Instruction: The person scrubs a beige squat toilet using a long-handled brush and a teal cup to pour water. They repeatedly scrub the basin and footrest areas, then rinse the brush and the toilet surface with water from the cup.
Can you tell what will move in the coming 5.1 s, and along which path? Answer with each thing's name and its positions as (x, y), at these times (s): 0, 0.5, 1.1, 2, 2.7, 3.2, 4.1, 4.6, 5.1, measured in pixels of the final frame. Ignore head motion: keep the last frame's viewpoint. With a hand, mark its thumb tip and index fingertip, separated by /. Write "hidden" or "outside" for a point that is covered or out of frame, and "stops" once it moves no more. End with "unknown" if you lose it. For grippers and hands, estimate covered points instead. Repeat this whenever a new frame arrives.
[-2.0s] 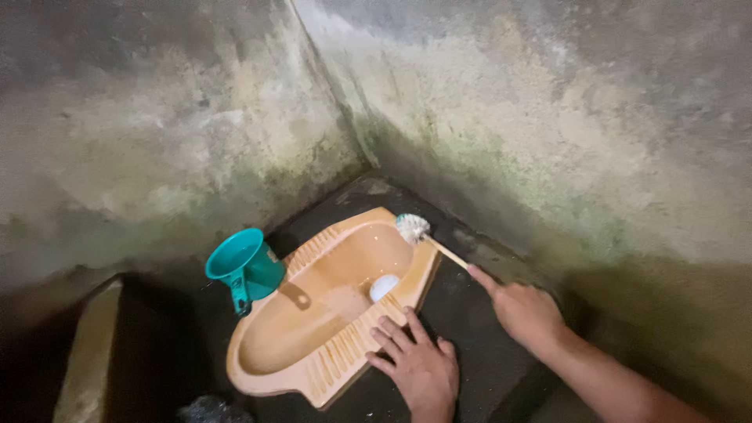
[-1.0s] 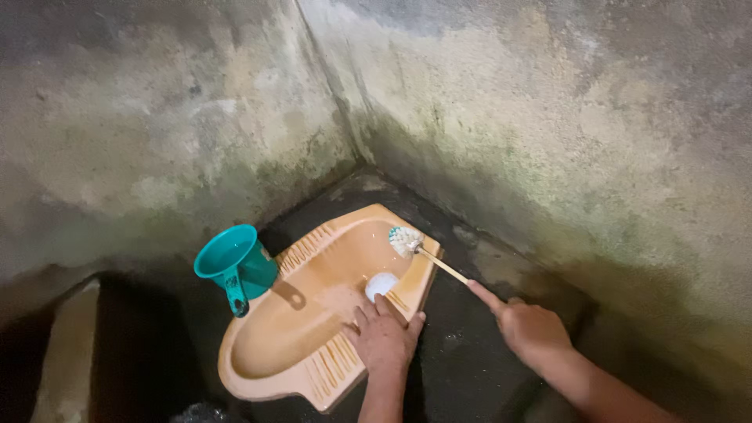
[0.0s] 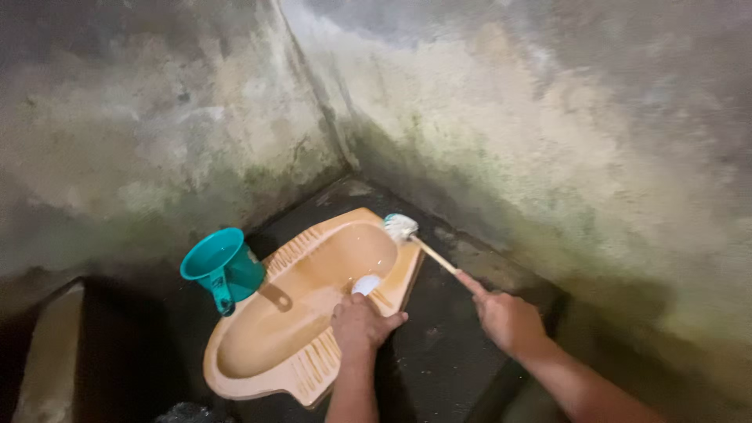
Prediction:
long-handled toilet brush: (432, 254) (436, 251) (425, 241) (416, 244) (397, 228) (383, 222) (371, 216) (412, 236) (384, 227)
left hand: (405, 320)/(359, 306) (409, 321)/(360, 304) (391, 285)/(359, 298) (384, 291)/(366, 306) (387, 292)/(370, 308) (387, 290)/(371, 306) (375, 300)/(363, 301) stops
right hand: (477, 304)/(461, 271) (483, 301)/(468, 270) (491, 295)/(461, 267) (478, 293)/(452, 261) (448, 270)/(425, 242) (427, 259)/(406, 235) (410, 244)/(392, 225) (468, 285)/(445, 253) (430, 265)/(407, 239)

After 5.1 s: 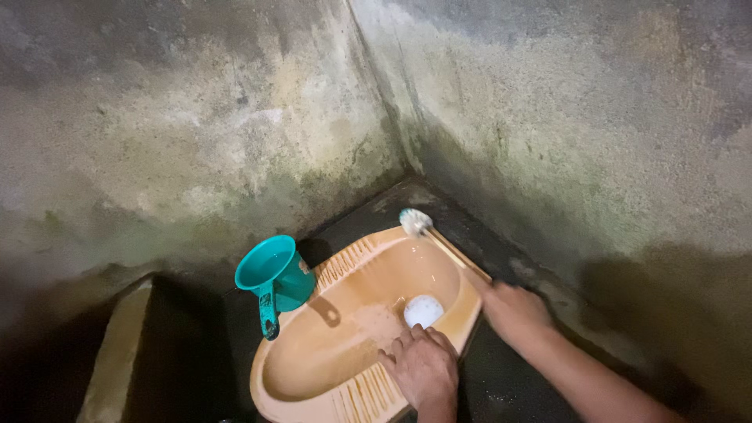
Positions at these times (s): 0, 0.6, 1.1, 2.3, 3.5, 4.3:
long-handled toilet brush: (447, 249) (425, 238) (463, 264) (430, 240) (482, 264) (441, 250)
right hand: (497, 301)/(472, 266) (465, 280)/(446, 253) (533, 329)/(500, 288) (470, 277)/(452, 253) (550, 332)/(519, 289) (489, 297)/(472, 273)

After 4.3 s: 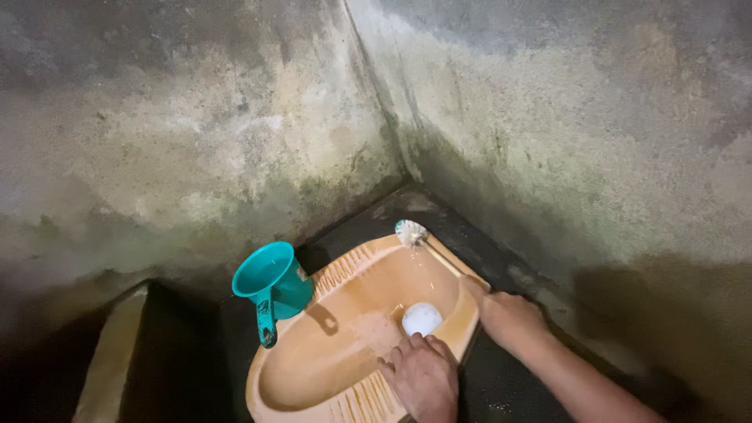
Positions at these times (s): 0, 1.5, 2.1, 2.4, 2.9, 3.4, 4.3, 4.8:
long-handled toilet brush: (442, 260) (417, 263) (435, 258) (404, 269) (442, 261) (402, 257) (397, 260) (387, 261)
left hand: (429, 340)/(420, 342) (430, 338)/(422, 346) (416, 337)/(409, 355) (407, 335)/(389, 327) (407, 334)/(407, 351) stops
right hand: (490, 308)/(473, 284) (465, 305)/(447, 278) (473, 303)/(460, 274) (430, 317)/(425, 284) (491, 307)/(470, 272) (434, 303)/(419, 273) (438, 306)/(420, 275) (423, 312)/(407, 274)

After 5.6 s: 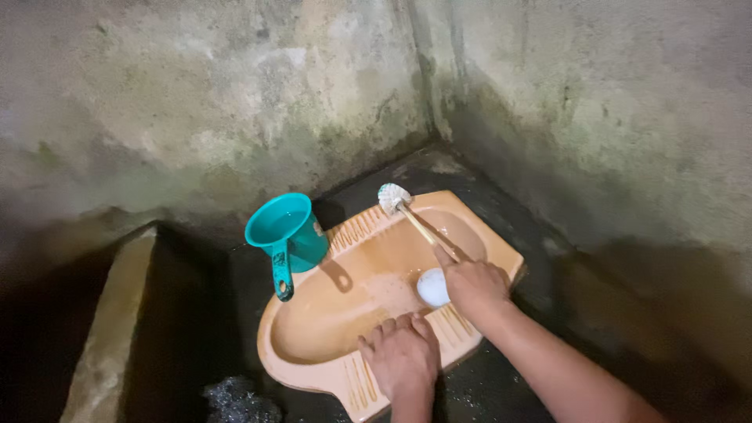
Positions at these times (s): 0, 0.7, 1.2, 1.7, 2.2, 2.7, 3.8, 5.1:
long-handled toilet brush: (418, 224) (425, 226) (446, 223) (422, 216) (401, 236) (418, 234) (392, 219) (443, 207)
teal plastic cup with handle: (287, 234) (287, 234) (287, 234) (287, 234) (287, 234) (287, 234) (305, 218) (385, 178)
left hand: (414, 317)/(408, 319) (408, 313)/(404, 323) (407, 315)/(402, 327) (406, 316)/(401, 326) (358, 302)/(357, 297) (270, 274)/(301, 272) (327, 229)/(325, 242) (411, 203)/(401, 202)
right hand: (461, 277)/(441, 244) (469, 276)/(449, 245) (490, 271)/(474, 239) (457, 259)/(438, 233) (444, 295)/(427, 261) (454, 293)/(444, 258) (420, 257)/(404, 231) (457, 254)/(453, 243)

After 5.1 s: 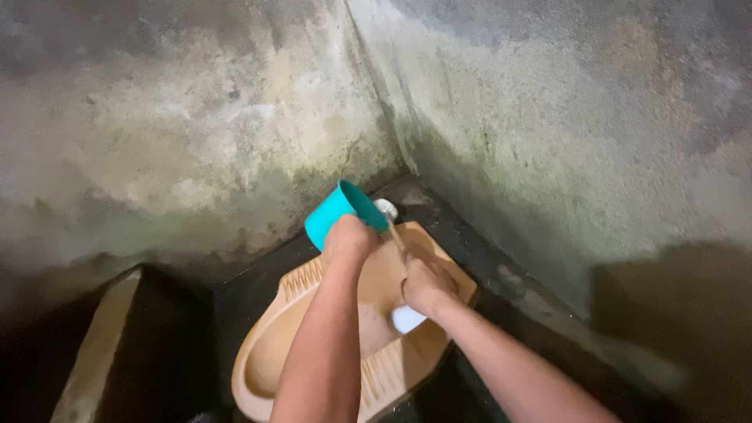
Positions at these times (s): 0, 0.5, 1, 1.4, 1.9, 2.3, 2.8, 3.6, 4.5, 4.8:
long-handled toilet brush: (397, 239) (438, 232) (419, 252) (450, 236) (454, 261) (457, 230) (445, 260) (273, 252) (269, 301) (313, 273)
teal plastic cup with handle: (341, 215) (401, 188) (371, 218) (426, 191) (408, 236) (413, 204) (398, 263) (208, 242) (188, 275) (247, 241)
left hand: (368, 236)/(360, 235) (402, 192)/(398, 207) (379, 227)/(381, 232) (429, 197)/(425, 209) (402, 240)/(398, 252) (410, 221)/(411, 228) (388, 261)/(382, 275) (231, 245)/(235, 260) (239, 278)/(235, 285) (259, 258)/(263, 273)
right hand: (409, 282)/(409, 271) (437, 269)/(446, 244) (423, 302)/(426, 269) (454, 279)/(456, 252) (464, 308)/(456, 269) (462, 272)/(458, 246) (460, 305)/(453, 266) (299, 283)/(287, 276) (289, 320)/(273, 302) (332, 310)/(323, 286)

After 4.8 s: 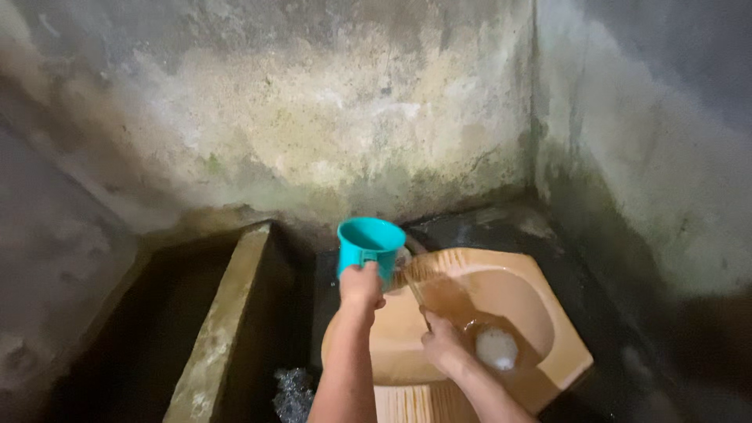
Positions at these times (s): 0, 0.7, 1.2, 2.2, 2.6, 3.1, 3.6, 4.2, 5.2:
long-handled toilet brush: (415, 289) (383, 303) (363, 311) (377, 293) (384, 295) (393, 306) (388, 277) (402, 314) (408, 300)
teal plastic cup with handle: (370, 249) (303, 293) (306, 316) (325, 311) (310, 296) (311, 286) stops
left hand: (374, 265)/(374, 279) (328, 316)/(317, 325) (307, 336)/(310, 350) (323, 353)/(337, 360) (311, 327)/(325, 337) (329, 346)/(308, 337) (376, 367)/(368, 349) (376, 368)/(369, 351) (380, 364)/(382, 363)
right hand: (427, 333)/(421, 304) (398, 351)/(393, 318) (379, 360)/(376, 325) (401, 340)/(407, 325) (405, 338)/(402, 317) (427, 362)/(416, 330) (411, 323)/(410, 301) (436, 383)/(427, 346) (439, 363)/(435, 327)

